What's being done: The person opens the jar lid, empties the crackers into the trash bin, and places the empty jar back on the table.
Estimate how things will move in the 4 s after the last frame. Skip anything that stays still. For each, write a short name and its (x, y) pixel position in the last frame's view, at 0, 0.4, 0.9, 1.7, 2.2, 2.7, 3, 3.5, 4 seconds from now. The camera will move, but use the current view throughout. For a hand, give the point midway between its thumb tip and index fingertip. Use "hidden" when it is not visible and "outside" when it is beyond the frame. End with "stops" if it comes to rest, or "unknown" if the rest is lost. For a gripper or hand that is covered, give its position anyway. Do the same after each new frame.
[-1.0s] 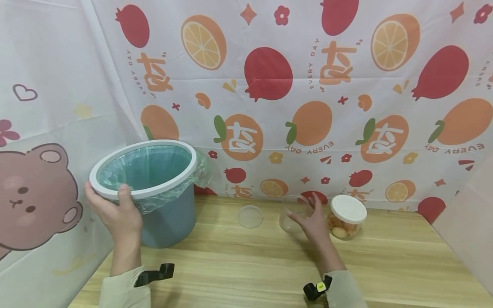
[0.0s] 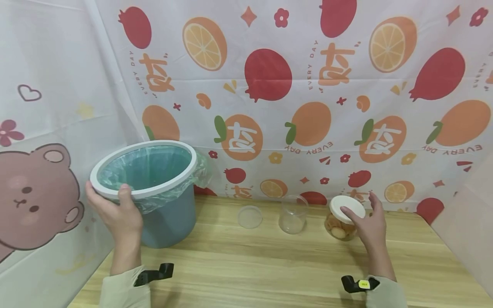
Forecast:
clear plastic cracker jar: (343, 222) (344, 222) (345, 222) (330, 231) (315, 236) (293, 243) (285, 242) stops
white jar lid: (347, 209) (348, 210) (348, 209) (334, 219) (319, 224) (295, 230) (287, 230) stops
round orange crackers: (340, 228) (339, 229) (338, 228) (324, 237) (310, 242) (288, 249) (281, 248) stops
left hand: (89, 183) (88, 185) (88, 184) (89, 181) (89, 182) (98, 176) (144, 174) (247, 197) (273, 217)
right hand: (346, 200) (337, 213) (335, 215) (320, 227) (305, 233) (282, 238) (274, 238) stops

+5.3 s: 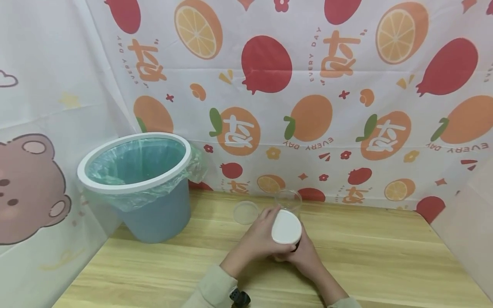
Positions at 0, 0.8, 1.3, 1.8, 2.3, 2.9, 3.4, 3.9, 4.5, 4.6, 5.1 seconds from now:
left hand: (275, 226) (275, 226) (268, 224) (256, 241) (258, 229) (274, 223) (276, 222) (269, 228) (255, 238) (255, 234) (266, 227)

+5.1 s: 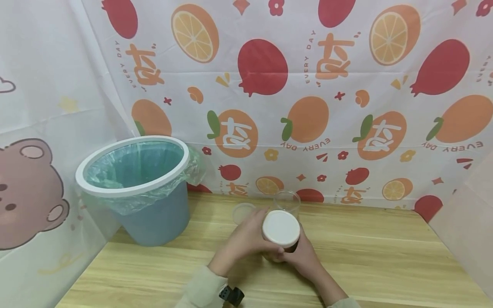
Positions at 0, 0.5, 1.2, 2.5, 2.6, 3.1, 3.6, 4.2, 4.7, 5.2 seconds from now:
white jar lid: (281, 228) (283, 227) (283, 224) (245, 209) (245, 211) (245, 218) (246, 221) stops
round orange crackers: (279, 252) hidden hidden (278, 236) stops
left hand: (264, 228) (276, 226) (273, 222) (233, 206) (234, 209) (233, 216) (233, 220) (233, 221) (229, 212) (228, 194)

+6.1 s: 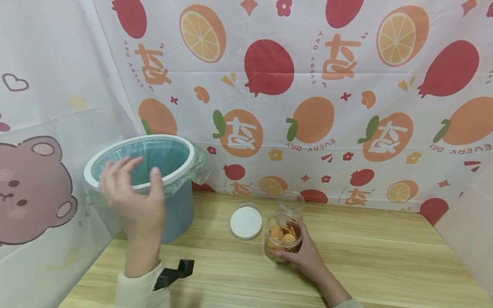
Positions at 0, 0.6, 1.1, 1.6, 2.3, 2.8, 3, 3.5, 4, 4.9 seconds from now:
clear plastic cracker jar: (283, 239) (283, 238) (283, 239) (284, 239) (276, 235) (260, 199) (253, 181) (229, 146) (203, 137) (180, 146)
round orange crackers: (283, 237) (283, 238) (283, 238) (283, 238) (276, 234) (260, 199) (254, 183) (231, 151) (212, 144) (171, 156)
left hand: (134, 164) (91, 171) (94, 174) (93, 175) stops
right hand: (271, 234) (270, 235) (270, 235) (270, 236) (260, 232) (246, 196) (238, 176) (210, 137) (185, 132) (161, 144)

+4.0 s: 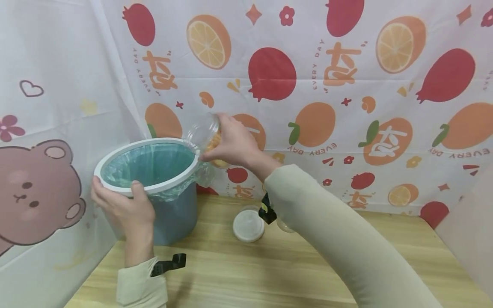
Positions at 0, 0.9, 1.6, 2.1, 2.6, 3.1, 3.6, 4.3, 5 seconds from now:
clear plastic cracker jar: (209, 140) (185, 149) (180, 152) (175, 151) (176, 152) (178, 149) (182, 147) (179, 151) (240, 155)
round orange crackers: (216, 147) (177, 159) hidden hidden (172, 165) hidden hidden hidden hidden
right hand: (191, 135) (167, 147) (163, 147) (159, 145) (157, 144) (158, 139) (161, 137) (160, 142) (226, 154)

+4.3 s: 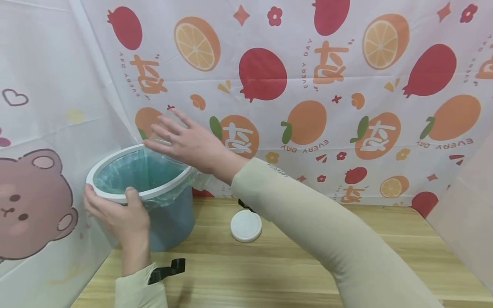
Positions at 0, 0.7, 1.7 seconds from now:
clear plastic cracker jar: (173, 154) (234, 155) (295, 230)
right hand: (152, 146) (220, 155) (282, 227)

